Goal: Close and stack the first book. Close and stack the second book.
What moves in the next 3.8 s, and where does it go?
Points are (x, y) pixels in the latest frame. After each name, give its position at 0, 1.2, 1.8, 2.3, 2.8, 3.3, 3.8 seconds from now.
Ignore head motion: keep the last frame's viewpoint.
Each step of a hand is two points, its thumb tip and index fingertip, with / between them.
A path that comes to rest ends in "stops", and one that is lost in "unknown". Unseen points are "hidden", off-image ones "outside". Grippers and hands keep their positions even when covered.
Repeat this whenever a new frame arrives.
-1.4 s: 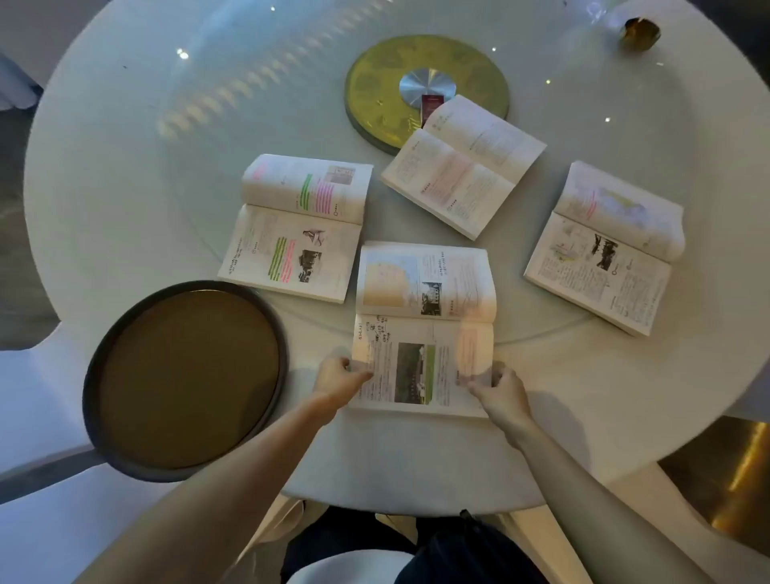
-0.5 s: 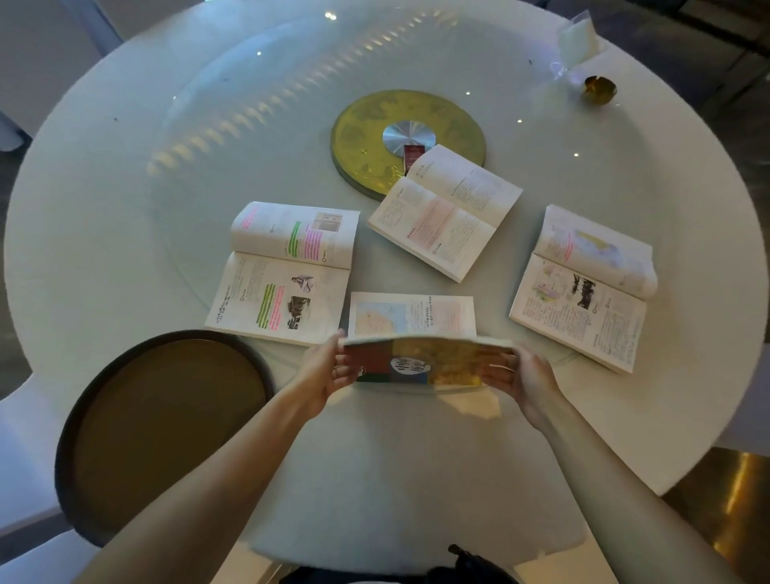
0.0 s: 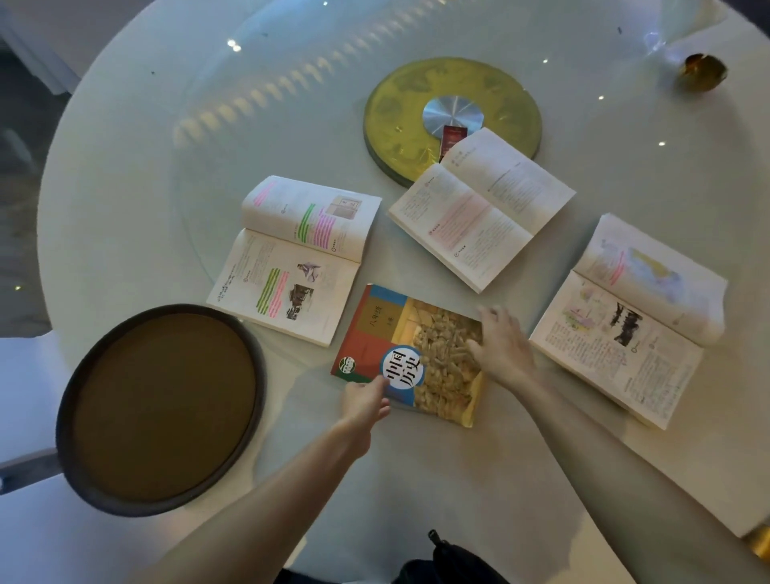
Chinese history textbook with golden cover: (410, 355) (427, 357) stops
world history textbook with ship cover: (634, 320) (637, 316) (623, 340) (632, 355) (624, 331) (608, 332) (597, 378)
left hand: (387, 381)/(390, 383) (556, 333)/(530, 315) (536, 351)/(534, 357) (561, 332)/(560, 351) (576, 310)/(549, 314) (582, 345)/(580, 350) (569, 362)/(561, 355)
right hand: (471, 339)/(482, 316) (651, 395)/(670, 403) (651, 434)/(654, 437) (714, 437)/(703, 429) (697, 350)/(681, 353) (665, 360)/(681, 346) (633, 416)/(632, 426)

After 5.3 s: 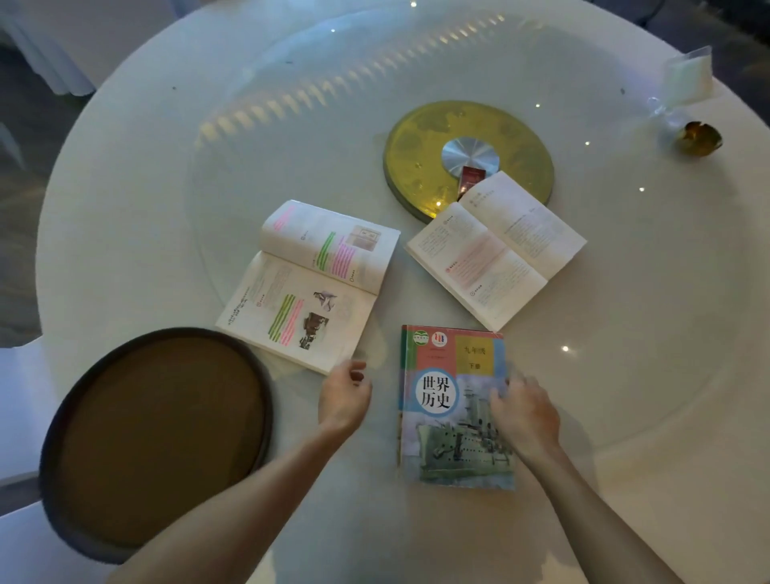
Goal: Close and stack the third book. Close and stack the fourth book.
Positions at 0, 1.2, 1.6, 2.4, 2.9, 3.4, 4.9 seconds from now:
Chinese history textbook with horse chariot cover: (313, 284) (316, 314) (314, 344) (317, 365) (297, 379) (342, 352) (454, 408)
left hand: (363, 372)/(358, 360) (229, 339)/(231, 340) (222, 354)/(237, 363) (295, 409)/(296, 425) (272, 396)/(259, 393) (317, 350)/(316, 331) (405, 405)/(411, 398)
right hand: (487, 383)/(495, 384) (372, 360)/(377, 359) (405, 363)/(387, 365) (358, 348)/(368, 323) (337, 361)/(346, 358) (388, 359)/(376, 366) (499, 407)/(497, 414)

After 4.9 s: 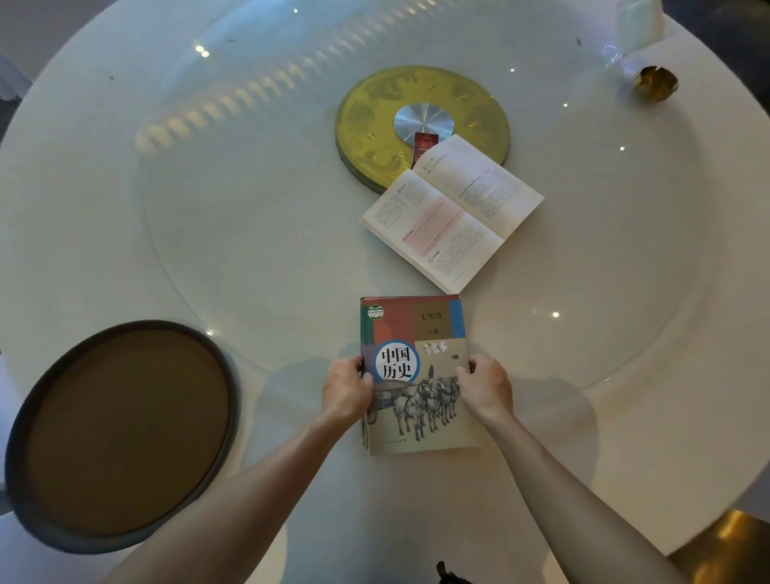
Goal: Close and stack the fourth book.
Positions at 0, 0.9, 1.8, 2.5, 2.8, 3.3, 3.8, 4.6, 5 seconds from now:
world history book with beige cover: (452, 213) (454, 212) (511, 257) (557, 358) (549, 357) (535, 358) (553, 385) (423, 372) (414, 373)
left hand: (366, 375)/(373, 369) (397, 227)/(374, 206) (452, 250)/(442, 252) (508, 311)/(498, 329) (525, 358)/(510, 363) (528, 381)/(520, 387) (520, 369)/(512, 365) (373, 365)/(372, 358) (364, 379)/(366, 358)
right hand: (461, 369)/(460, 375) (475, 267)/(470, 274) (572, 302)/(567, 299) (649, 410)/(627, 399) (614, 390)/(615, 390) (590, 361)/(596, 345) (593, 414)/(598, 423) (469, 384)/(463, 385) (461, 390)/(454, 399)

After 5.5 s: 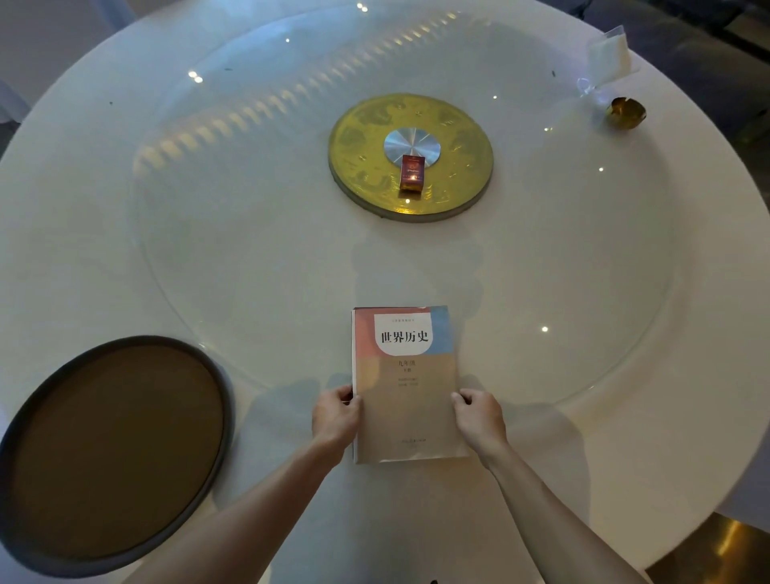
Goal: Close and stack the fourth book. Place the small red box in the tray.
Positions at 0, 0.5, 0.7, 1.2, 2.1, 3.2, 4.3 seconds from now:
world history book with beige cover: (407, 383) (402, 338) (400, 322) stops
small red box: (413, 173) (413, 173) (413, 173) (413, 173) (412, 170) (298, 276) (166, 417)
left hand: (357, 399)/(374, 395) (354, 348)/(369, 340) (353, 332)/(364, 326) (366, 257)/(357, 249) (403, 185)/(411, 178) (280, 287)/(279, 275) (145, 433)/(140, 427)
right hand: (456, 396)/(464, 412) (448, 354)/(455, 368) (447, 339)/(457, 349) (452, 261)/(452, 262) (419, 191)/(410, 178) (300, 287)/(305, 282) (164, 420)/(174, 417)

